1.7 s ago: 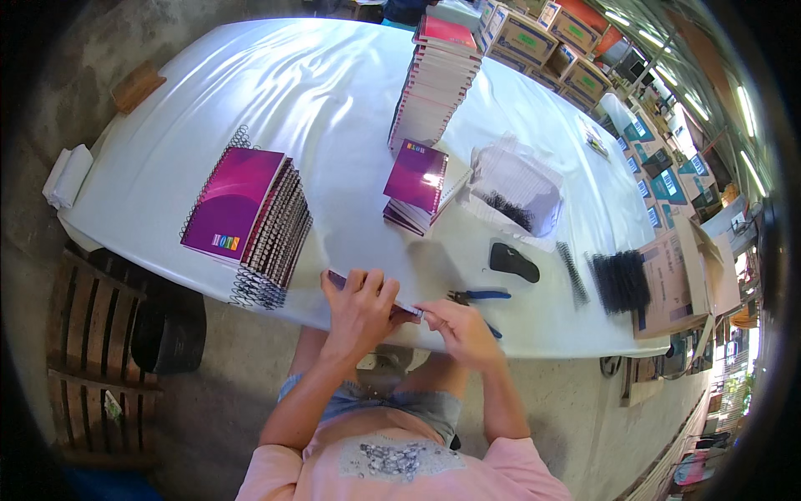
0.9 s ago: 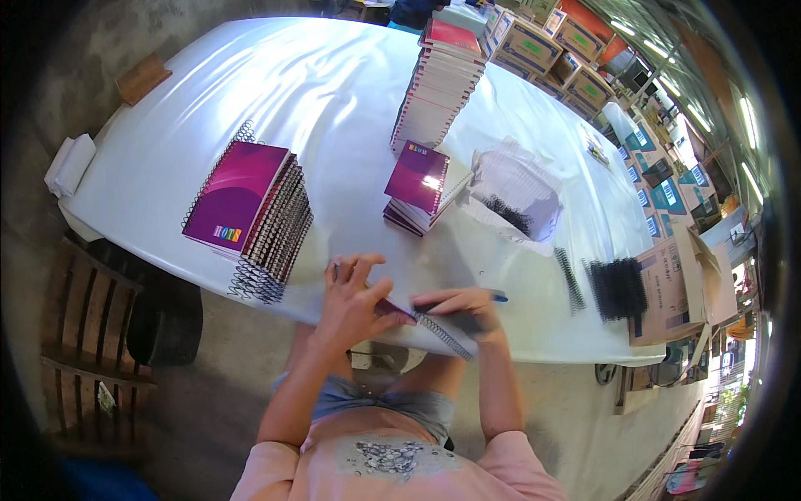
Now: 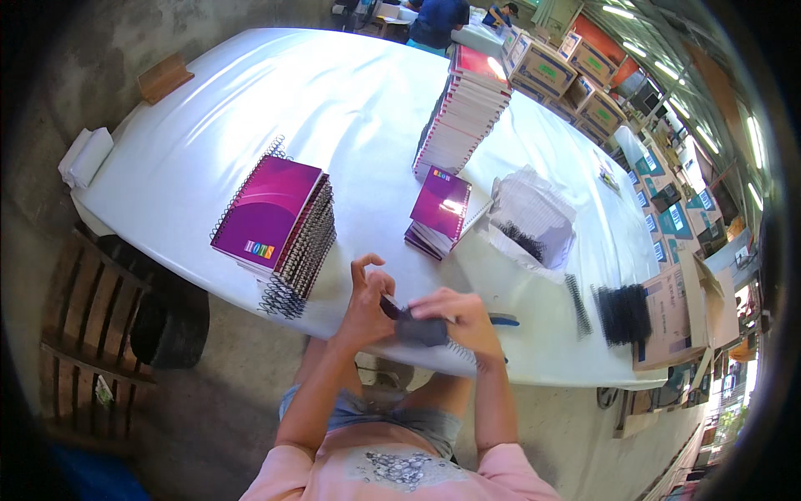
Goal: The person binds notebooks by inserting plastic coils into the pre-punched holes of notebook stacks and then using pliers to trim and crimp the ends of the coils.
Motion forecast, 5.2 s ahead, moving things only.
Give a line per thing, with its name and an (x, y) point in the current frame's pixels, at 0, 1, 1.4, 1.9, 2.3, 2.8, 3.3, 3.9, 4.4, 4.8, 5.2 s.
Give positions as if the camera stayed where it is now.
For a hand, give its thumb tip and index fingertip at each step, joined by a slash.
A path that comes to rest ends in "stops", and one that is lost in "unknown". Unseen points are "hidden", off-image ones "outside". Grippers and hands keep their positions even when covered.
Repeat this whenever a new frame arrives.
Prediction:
purple notebook: (403, 318) (416, 325) (405, 298) (395, 284) (391, 292) (337, 331) (278, 200) stops
purple notebook: (441, 202) (441, 202) (441, 202) (441, 202) (441, 202) (441, 202) (441, 202) (465, 217) (476, 227) (408, 313) (419, 319)
black spiral coil: (441, 341) (424, 315) (418, 293) (412, 289) (399, 288) (363, 322) (303, 226) stops
black spiral coil: hidden hidden hidden hidden hidden hidden hidden hidden hidden (596, 306) (579, 293)
black rubber pad: (422, 329) (517, 280) (525, 287) stops
blue-handled pliers: (496, 324) (496, 324) (493, 332) (446, 353) (451, 339) (476, 333) (492, 329) stops
left hand: (412, 328)/(388, 291) (403, 309)/(381, 288) (401, 314)/(356, 272) (397, 317)/(380, 309) (376, 312)/(339, 300) (327, 344)/(250, 329) (223, 229)/(225, 202) (470, 285)/(453, 230) (437, 217)/(427, 196) (428, 324)/(428, 290) (448, 330)/(418, 310)
right hand: (437, 323)/(418, 312) (518, 304)/(517, 281) (474, 344)/(482, 323) (414, 361)/(418, 329) (436, 343)/(445, 315) (363, 362)/(359, 266) (295, 175)/(317, 137) (475, 226)/(520, 227) (484, 218)/(490, 214) (422, 319)/(421, 303) (580, 298)/(587, 292)

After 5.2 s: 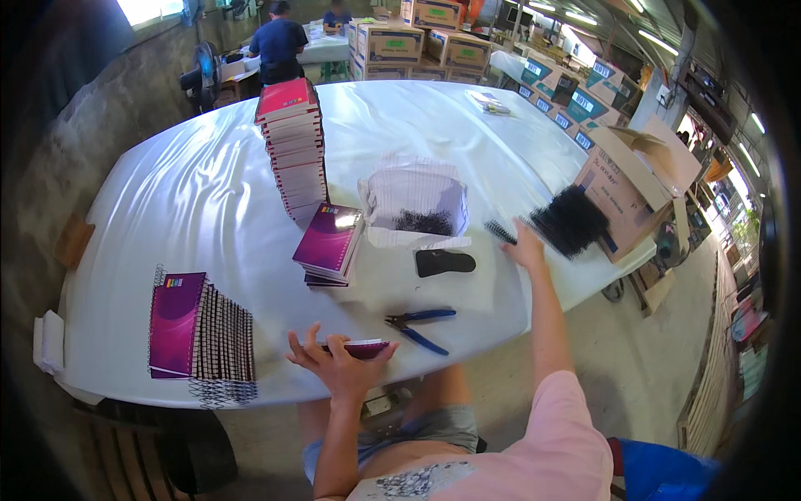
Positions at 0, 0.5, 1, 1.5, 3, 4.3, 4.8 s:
purple notebook: (352, 348) (338, 355) (333, 354) (333, 351) (345, 356) (347, 350) (355, 354)
black spiral coil: (503, 233) (510, 234) (383, 346) (383, 355) (403, 368) (355, 351) (366, 354)
black rubber pad: (444, 262) (444, 262) (444, 262) (444, 262) (383, 345) (321, 334) (325, 347)
left hand: (385, 343)/(343, 342) (376, 347)/(347, 349) (378, 347)/(345, 350) (383, 350)/(346, 344) (373, 359)/(341, 352) (368, 360)/(306, 335) (363, 360)/(303, 336)
right hand: (511, 234)/(515, 225) (529, 223)/(520, 198) (386, 343)/(377, 335) (388, 353)/(377, 346) (399, 351)/(389, 348) (357, 320)/(333, 317) (361, 340)/(335, 335)

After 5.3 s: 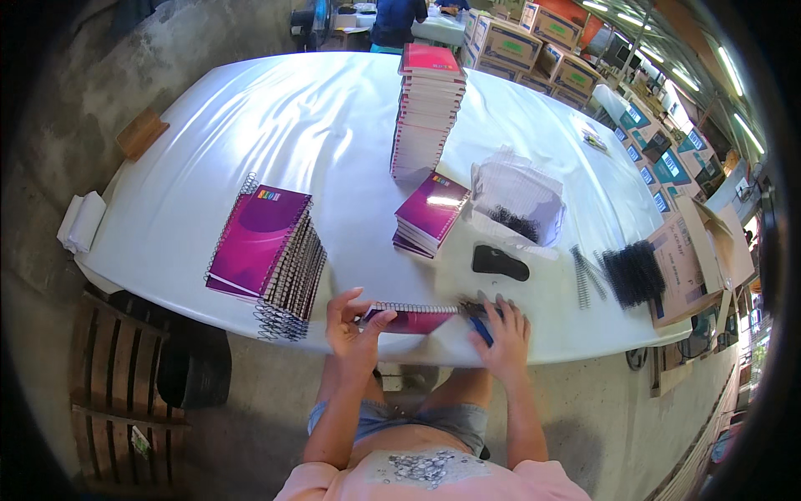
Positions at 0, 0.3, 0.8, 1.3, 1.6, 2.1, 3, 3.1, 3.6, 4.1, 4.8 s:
purple notebook: (411, 319) (392, 297) (385, 294) (365, 337) (248, 217) (254, 238) (247, 238) stops
purple notebook: (432, 205) (432, 205) (432, 205) (432, 205) (432, 205) (432, 205) (440, 205) (446, 203) (472, 207) (403, 309) (397, 310)
black spiral coil: (417, 308) (404, 295) (407, 292) (367, 321) (203, 195) (225, 218) (222, 225) stops
black spiral coil: (592, 276) (592, 276) (592, 276) (592, 276) (592, 276) (592, 276) (592, 276) (592, 276) (592, 276) (592, 276) (584, 247)
blue-handled pliers: (479, 319) (457, 349) (424, 373) (485, 313) stops
left hand: (390, 312)/(360, 295) (390, 318)/(355, 308) (392, 322)/(381, 327) (317, 370)/(262, 367) (210, 253)/(184, 238) (187, 259)/(218, 240) (409, 310)/(406, 283) (425, 231)/(406, 199) (436, 233)/(419, 205) (440, 326)/(418, 297) (437, 314)/(416, 306)
right hand: (482, 331)/(490, 302) (449, 358)/(454, 317) (438, 364)/(409, 352) (468, 342)/(467, 266) (284, 185)/(290, 140) (298, 159)/(276, 179) (429, 208)/(460, 187) (435, 207)/(457, 190) (471, 217)/(516, 191) (477, 312)/(493, 260) (597, 260)/(592, 246)

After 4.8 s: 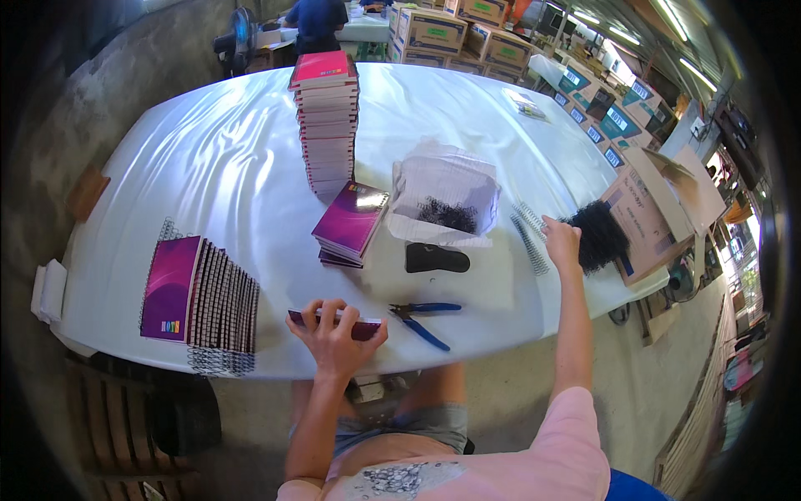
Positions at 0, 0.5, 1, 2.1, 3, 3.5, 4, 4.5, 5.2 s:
purple notebook: (335, 327) (341, 328) (341, 329) (343, 344) (343, 331) (337, 327) (347, 331) (351, 323) (341, 318)
black spiral coil: (533, 220) (414, 327) (405, 327) (408, 360) (376, 340) (375, 339) (362, 327) (353, 313) (359, 309)
black rubber pad: (437, 259) (437, 259) (437, 259) (440, 257) (405, 336) (372, 342) (400, 304) hidden hidden
white paper tray: (443, 197) (443, 197) (443, 197) (443, 197) (443, 197) (443, 197) (443, 197) (490, 256) (520, 229)
left hand: (380, 322)/(354, 319) (385, 328)/(356, 327) (388, 330)/(359, 324) (377, 351)/(349, 337) (370, 335)/(345, 317) (370, 337)/(317, 305) (369, 334)/(317, 302) (331, 318)/(321, 315) (330, 252)/(316, 214)
right hand: (550, 231)/(543, 218) (414, 337)/(403, 322) (403, 332)/(398, 318) (446, 268)/(441, 246) (396, 319)/(380, 308) (373, 323)/(354, 320) (410, 304)/(395, 286) (494, 303)/(501, 288) (399, 214)/(401, 191)

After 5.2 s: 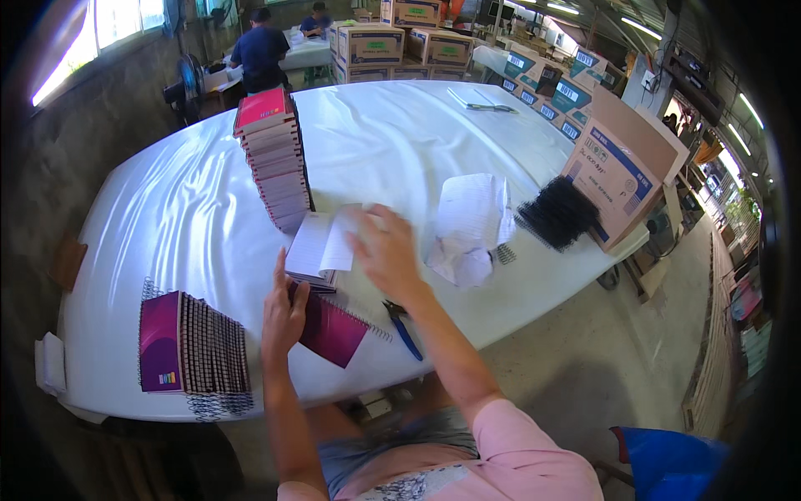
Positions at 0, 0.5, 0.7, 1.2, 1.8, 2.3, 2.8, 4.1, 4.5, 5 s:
purple notebook: (330, 329) (330, 329) (330, 329) (330, 329) (330, 329) (330, 329) (330, 329) (307, 377) (294, 371) (302, 373)
black spiral coil: (350, 313) (350, 313) (350, 313) (350, 313) (350, 313) (350, 313) (350, 313) (352, 327) (335, 328) (346, 334)
black rubber pad: hidden hidden hidden hidden hidden hidden (545, 258) (306, 245) stops
blue-handled pliers: (402, 324) (402, 324) (402, 324) (392, 313) (431, 329) (431, 329) (431, 329) (433, 318) (433, 323) (385, 381)
white paper tray: (471, 228) (471, 228) (471, 228) (471, 228) (471, 228) (489, 235) (478, 228) stops
left hand: (299, 285)/(280, 251) (297, 292)/(280, 259) (305, 293)/(297, 261) (294, 277)/(291, 256) (300, 274)/(289, 256) (298, 271)/(295, 257) (302, 274)/(300, 252) (325, 352)/(314, 344) (318, 347)/(308, 350) (331, 357)/(318, 343)
right hand: (355, 237)/(354, 215) (312, 247)/(287, 219) (302, 251)/(279, 212) (388, 316)/(391, 286) (475, 293)/(507, 274) (490, 267)/(486, 242) (560, 259)/(560, 251) (438, 339)/(441, 311) (425, 331)/(439, 299) (381, 387)/(380, 355)

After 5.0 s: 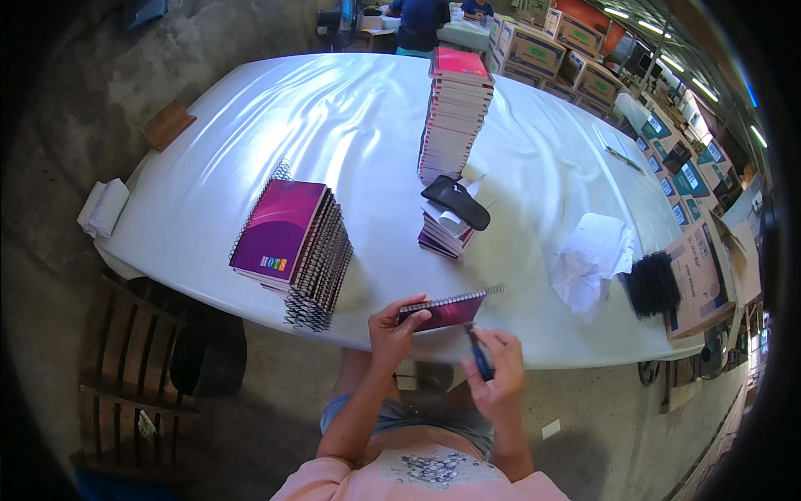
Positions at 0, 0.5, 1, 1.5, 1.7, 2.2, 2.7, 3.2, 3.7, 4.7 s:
purple notebook: (443, 312) (446, 289) (446, 312) (462, 328) (348, 258) (320, 172) (293, 234) hidden hidden hidden
black spiral coil: (451, 299) (456, 285) (456, 295) (474, 302) (345, 223) (341, 240) (339, 251) hidden hidden hidden
blue-handled pliers: (479, 354) (453, 352) (479, 363) (528, 318) (528, 318) (528, 318) (528, 318) (528, 318) (528, 318) hidden
left hand: (429, 314)/(422, 296) (435, 321)/(439, 296) (428, 310)/(408, 279) (384, 339)/(385, 312) (274, 316)/(232, 273) (277, 278)/(237, 235) (267, 282)/(245, 231) (169, 296)/(161, 266) (594, 394)/(600, 377) unknown
right hand: (469, 359)/(485, 329) (446, 361)/(452, 332) (467, 376)/(474, 342) (497, 325)/(515, 283) (413, 226)/(433, 166) (271, 193)/(225, 186) (341, 180)/(336, 166) (348, 208)/(360, 186) (618, 370)/(624, 362) (537, 428)/(534, 439)

